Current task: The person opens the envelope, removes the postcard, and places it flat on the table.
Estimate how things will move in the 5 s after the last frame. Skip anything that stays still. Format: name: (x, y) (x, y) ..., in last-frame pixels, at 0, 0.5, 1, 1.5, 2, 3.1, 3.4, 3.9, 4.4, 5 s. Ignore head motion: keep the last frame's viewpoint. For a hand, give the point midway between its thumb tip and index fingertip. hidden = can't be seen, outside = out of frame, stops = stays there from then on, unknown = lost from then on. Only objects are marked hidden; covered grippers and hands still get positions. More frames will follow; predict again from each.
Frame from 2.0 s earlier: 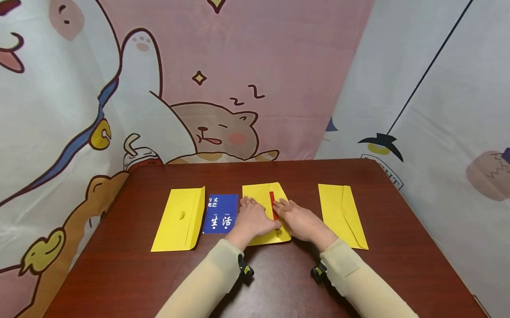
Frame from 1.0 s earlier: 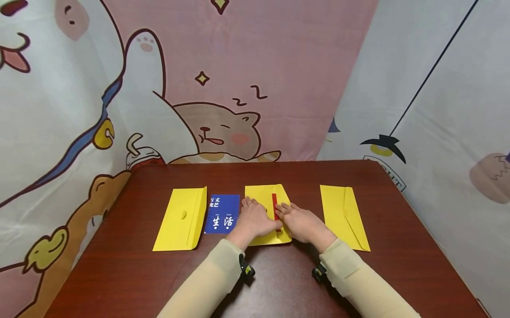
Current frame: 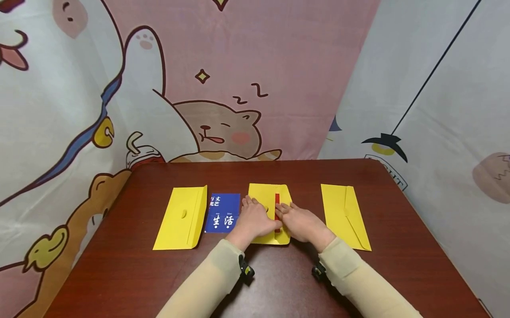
red postcard: (277, 210) (280, 213) (280, 213) (282, 211) (285, 210) (290, 212) (290, 212) (292, 211) stops
right hand: (286, 217) (289, 217) (289, 217) (292, 215) (296, 216) (305, 217) (307, 217) (309, 217) (310, 214) (310, 197)

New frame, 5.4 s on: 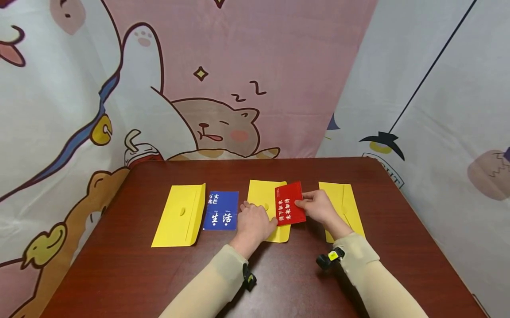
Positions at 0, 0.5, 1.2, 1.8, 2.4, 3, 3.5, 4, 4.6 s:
red postcard: (290, 204) (289, 204) (295, 204) (302, 202) (308, 201) (311, 205) (303, 210) stops
right hand: (302, 199) (301, 200) (308, 200) (315, 198) (322, 197) (325, 204) (316, 212) (316, 215) (321, 213)

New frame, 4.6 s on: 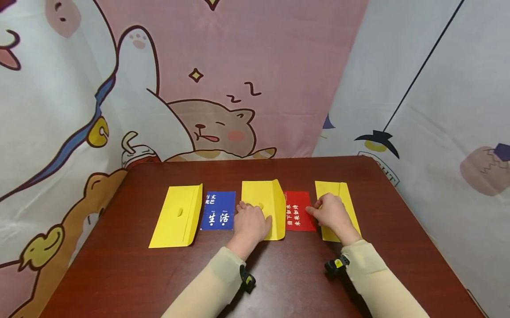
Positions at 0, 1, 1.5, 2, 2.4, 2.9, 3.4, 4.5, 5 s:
red postcard: (299, 211) (290, 197) stops
left hand: (267, 213) (334, 210) stops
right hand: (317, 212) (348, 206) (351, 206) (350, 207) (349, 208) (349, 208) (350, 208) (365, 201) (366, 205)

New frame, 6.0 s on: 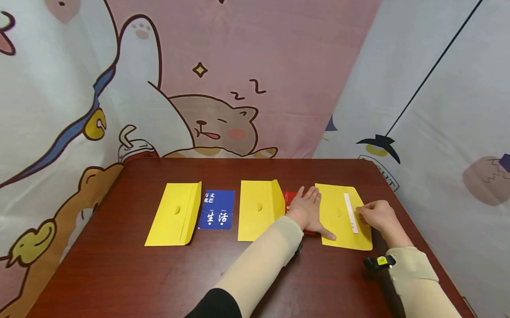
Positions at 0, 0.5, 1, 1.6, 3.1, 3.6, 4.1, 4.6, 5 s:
left hand: (334, 214) (336, 218) (342, 213) (346, 213) (348, 212) unknown
right hand: (366, 212) (365, 213) (366, 213) (366, 213) (363, 214) (357, 211) (355, 213) stops

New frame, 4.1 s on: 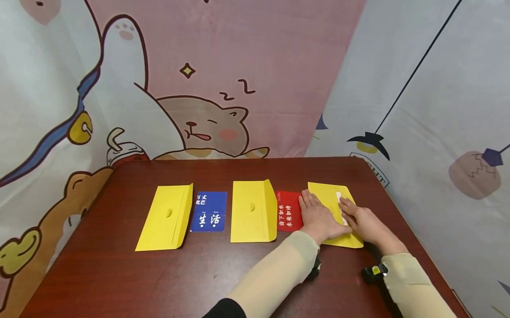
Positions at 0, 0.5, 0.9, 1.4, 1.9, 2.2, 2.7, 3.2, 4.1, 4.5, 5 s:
white postcard: (343, 209) (342, 209) (342, 210) (344, 212) (348, 214) (350, 214) (352, 214) (352, 215) (354, 216) (357, 216) (365, 215)
right hand: (346, 210) (345, 210) (346, 212) (349, 213) (356, 215) (359, 213) (368, 211) (368, 212) (373, 215) (379, 215) (387, 214)

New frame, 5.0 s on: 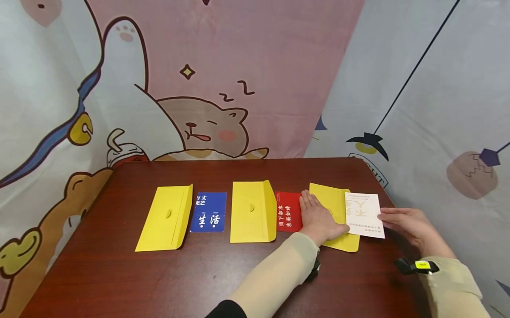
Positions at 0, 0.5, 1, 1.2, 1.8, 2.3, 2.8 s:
white postcard: (364, 215) (377, 214) (381, 218) (379, 219) (377, 219) stops
right hand: (386, 214) (395, 214) (401, 217) (402, 218) (400, 218) stops

